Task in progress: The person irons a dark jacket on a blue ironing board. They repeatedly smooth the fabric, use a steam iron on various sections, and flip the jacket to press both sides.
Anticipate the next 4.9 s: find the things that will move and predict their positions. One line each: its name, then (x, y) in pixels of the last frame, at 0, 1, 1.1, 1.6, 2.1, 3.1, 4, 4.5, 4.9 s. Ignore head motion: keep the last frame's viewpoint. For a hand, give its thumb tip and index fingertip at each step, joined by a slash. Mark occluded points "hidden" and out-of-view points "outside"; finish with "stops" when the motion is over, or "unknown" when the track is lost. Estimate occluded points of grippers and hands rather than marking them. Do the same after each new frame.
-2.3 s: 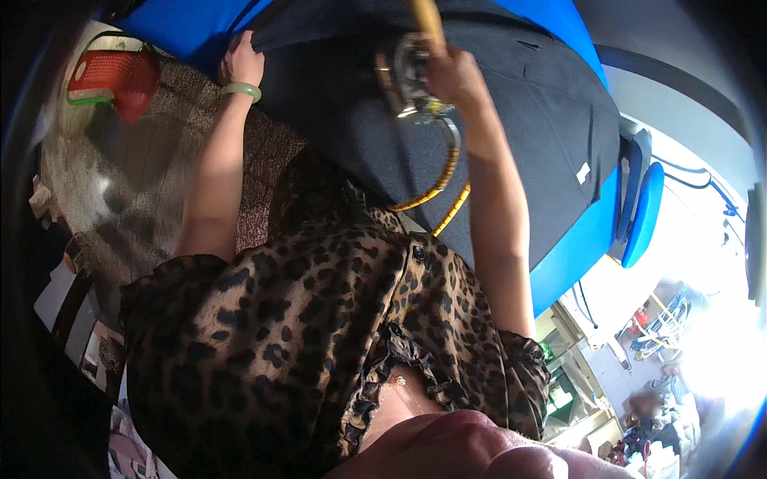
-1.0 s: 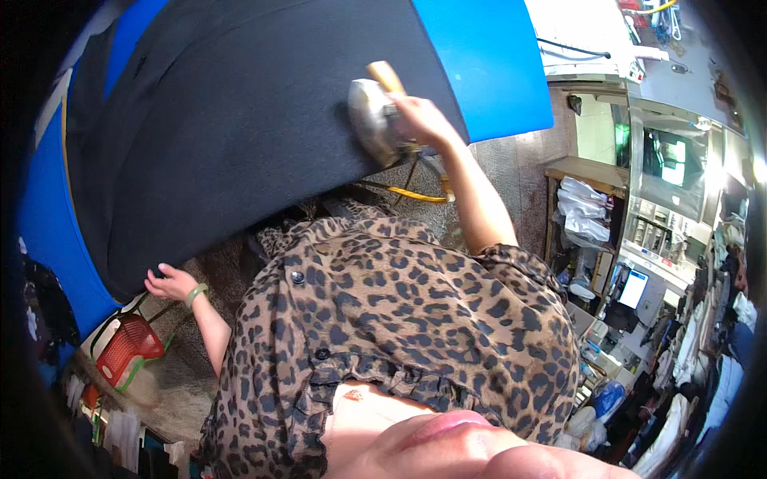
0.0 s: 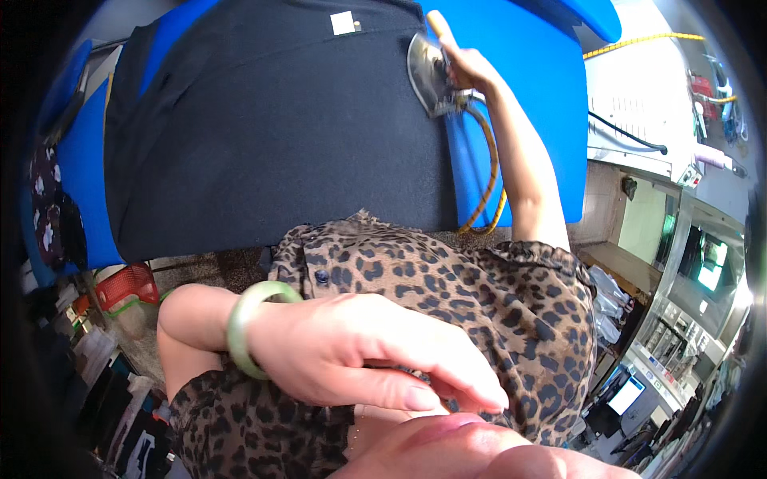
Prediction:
steel steam iron with wooden handle: (436, 74) (387, 67) (437, 53) (444, 129) (461, 168) (234, 189) (415, 66) (448, 122) (409, 166)
left hand: (438, 416)/(484, 402) (396, 413)/(451, 386) (387, 409)/(446, 384) (398, 431)/(461, 421) (275, 380)/(338, 396) (205, 210)/(197, 205) (176, 222)/(167, 218) (236, 198)/(214, 193) (220, 198)/(201, 192)
right hand: (442, 41)/(448, 70) (386, 38)/(403, 60) (446, 20)/(453, 43) (454, 115)/(455, 128) (478, 147)/(473, 162) (201, 174)/(230, 175) (421, 20)/(429, 44) (464, 103)/(469, 118) (418, 144)/(422, 159)

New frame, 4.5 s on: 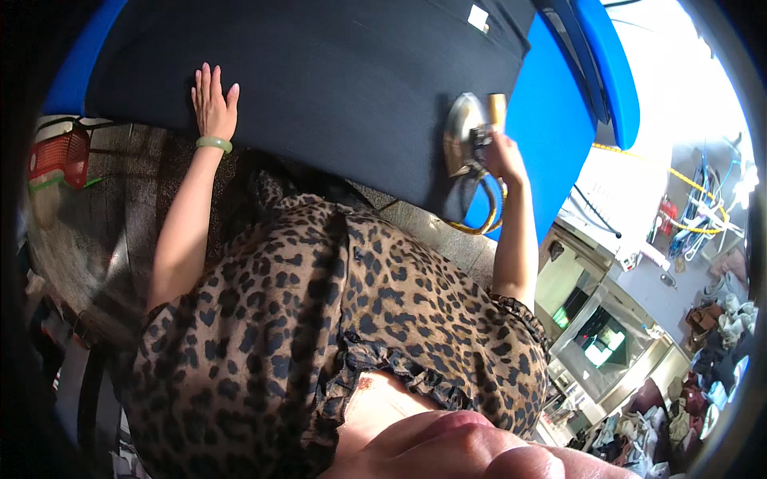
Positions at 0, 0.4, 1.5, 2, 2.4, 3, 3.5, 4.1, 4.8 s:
steel steam iron with wooden handle: (469, 134) (409, 165) (490, 165) (430, 168) (462, 178) (470, 110) (496, 104) (306, 209) (92, 104)
dark jacket: (318, 72) (318, 72) (318, 72) (318, 72) (318, 72) (318, 72) (318, 72) (318, 72) (326, 42)
left hand: (236, 83)/(218, 64) (220, 72)/(205, 55) (203, 55)/(190, 42) (259, 102)/(243, 80) (248, 89)/(231, 70) (274, 105)/(261, 84) (281, 109)/(271, 87) (277, 116)/(276, 94) (213, 109)/(199, 102)
right hand: (493, 128)/(486, 141) (446, 136)/(435, 151) (524, 149)/(505, 157) (417, 158)/(419, 161) (455, 175)/(465, 177) (456, 104)/(456, 117) (503, 114)/(494, 133) (400, 153)/(400, 167) (170, 52)/(189, 66)

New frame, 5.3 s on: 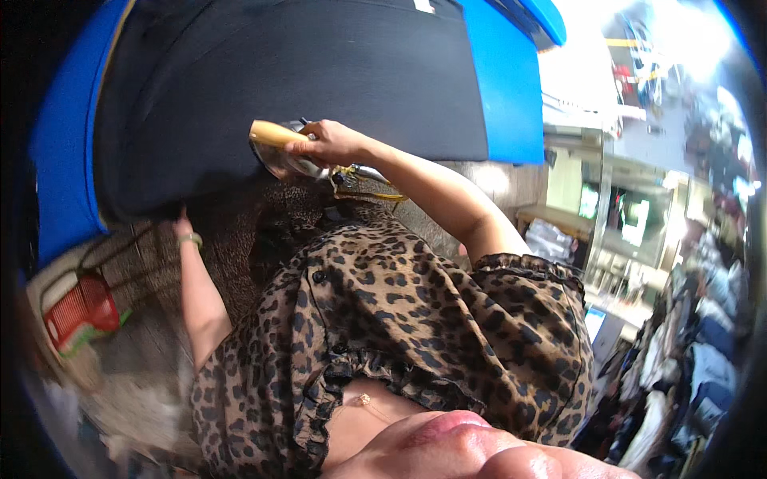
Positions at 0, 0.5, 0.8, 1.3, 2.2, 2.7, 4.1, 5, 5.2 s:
steel steam iron with wooden handle: (291, 148) (493, 121) (505, 123) (543, 176) stops
dark jacket: (288, 90) (247, 97) (255, 107) (265, 141) (271, 126) outside (258, 156) (268, 216) (269, 219)
left hand: (189, 198)/(180, 205) (131, 248)/(137, 263) (131, 254)/(134, 256) unknown
right hand: (288, 149)/(303, 146) (470, 106)/(465, 122) (488, 99)/(507, 110) (392, 196)/(392, 183) (500, 89)/(482, 80) (559, 57)/(563, 58) (417, 111)/(422, 113) (416, 168)/(423, 148) (442, 159)/(450, 154)

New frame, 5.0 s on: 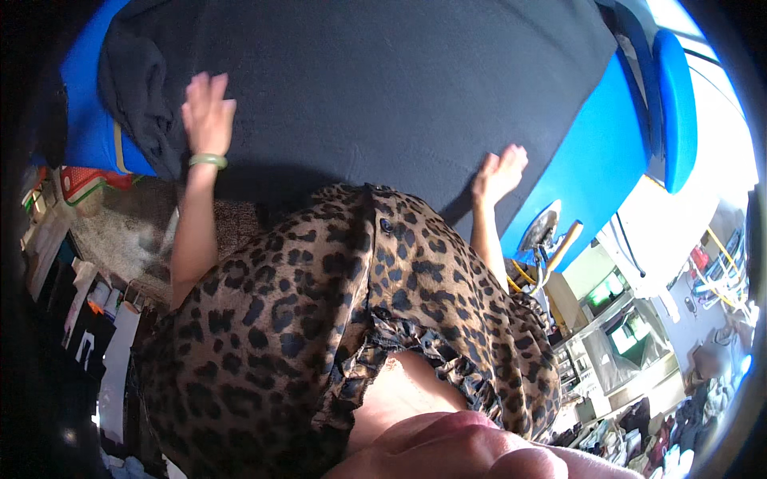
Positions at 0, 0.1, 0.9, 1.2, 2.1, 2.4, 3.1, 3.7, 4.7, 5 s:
steel steam iron with wooden handle: (546, 235) (546, 235) (546, 235) (546, 235) (478, 274) (392, 142) (318, 41) (303, 66) (403, 55) (474, 97)
dark jacket: (360, 84) (360, 86) (394, 56) (354, 22) stops
left hand: (230, 94)/(224, 69) (188, 96)/(179, 77) (359, 117)/(358, 83) (352, 123)/(354, 88) (200, 40)/(186, 40) (208, 9)/(201, 19) (223, 23)/(211, 27) (216, 5)/(208, 14) (224, 2)/(216, 6) (206, 11)/(198, 21)
right hand: (492, 156)/(514, 149) (524, 177)/(535, 182) (545, 116)/(551, 128) (524, 118)/(551, 118) (532, 255)/(543, 244) (470, 141)/(481, 140) (403, 49)/(419, 63) (378, 95)/(404, 100) (430, 77)/(447, 95) (526, 131)/(512, 148)

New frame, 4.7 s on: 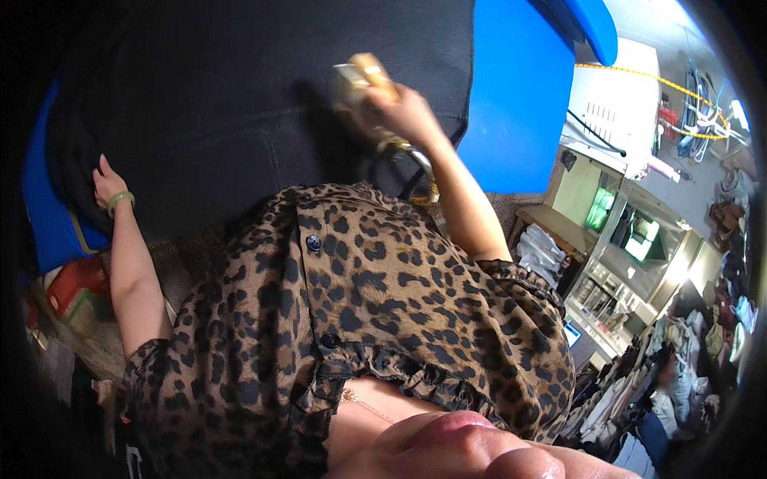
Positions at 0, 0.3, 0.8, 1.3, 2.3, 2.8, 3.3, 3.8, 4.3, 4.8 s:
steel steam iron with wooden handle: (366, 101) (446, 100) (151, 124) outside (336, 134) (281, 105) (456, 99) (287, 149) (76, 230) (52, 216)
dark jacket: (264, 96) (264, 96) (264, 96) (264, 96) (264, 96) (264, 96) (264, 96) (264, 96) (195, 58) (189, 59)
left hand: (103, 159)/(98, 168) (95, 182)/(94, 195) (105, 153)/(103, 165) (104, 145)/(101, 157) (92, 148)/(85, 156) (94, 145)/(82, 154) (244, 141)/(224, 107) (155, 199)/(138, 198) (87, 149)/(82, 154) (87, 139)/(87, 140)
right hand: (371, 90)/(384, 92) (470, 81)/(464, 101) (134, 132)/(159, 111) outside/(447, 10) (407, 88)/(404, 108) (278, 102)/(330, 80) (468, 81)/(457, 104) (343, 97)/(355, 87) (123, 148)/(149, 150) (93, 139)/(116, 140)

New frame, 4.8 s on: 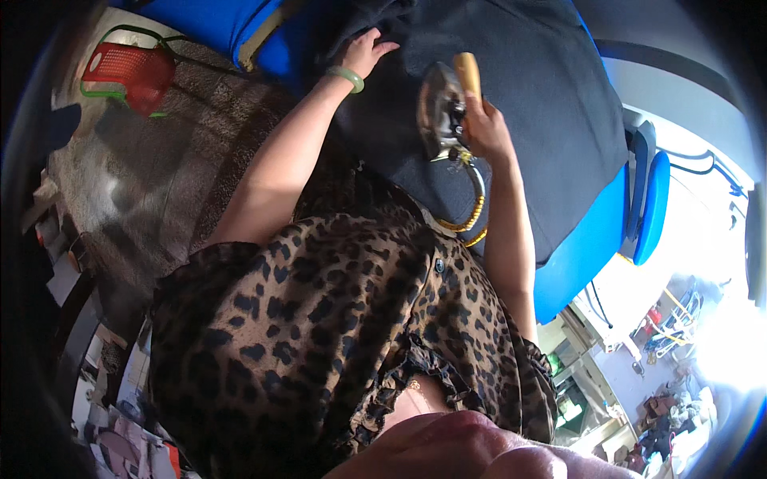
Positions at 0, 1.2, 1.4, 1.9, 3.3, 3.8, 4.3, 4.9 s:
steel steam iron with wooden handle: (445, 111) (536, 216) (528, 207) (559, 169) (563, 175) (573, 208) (543, 198) (566, 232)
dark jacket: (503, 108) (486, 92) stops
left hand: (402, 48)/(383, 39) (410, 76)/(408, 65) (422, 91)/(423, 78) (384, 123)/(380, 109) unknown
right hand: (473, 98)/(466, 116) (556, 217)/(552, 219) (550, 201)/(544, 205) (573, 163)/(564, 171) (577, 175)/(565, 183) (584, 210)/(571, 213) (558, 197)/(548, 197) (587, 231)/(582, 238)

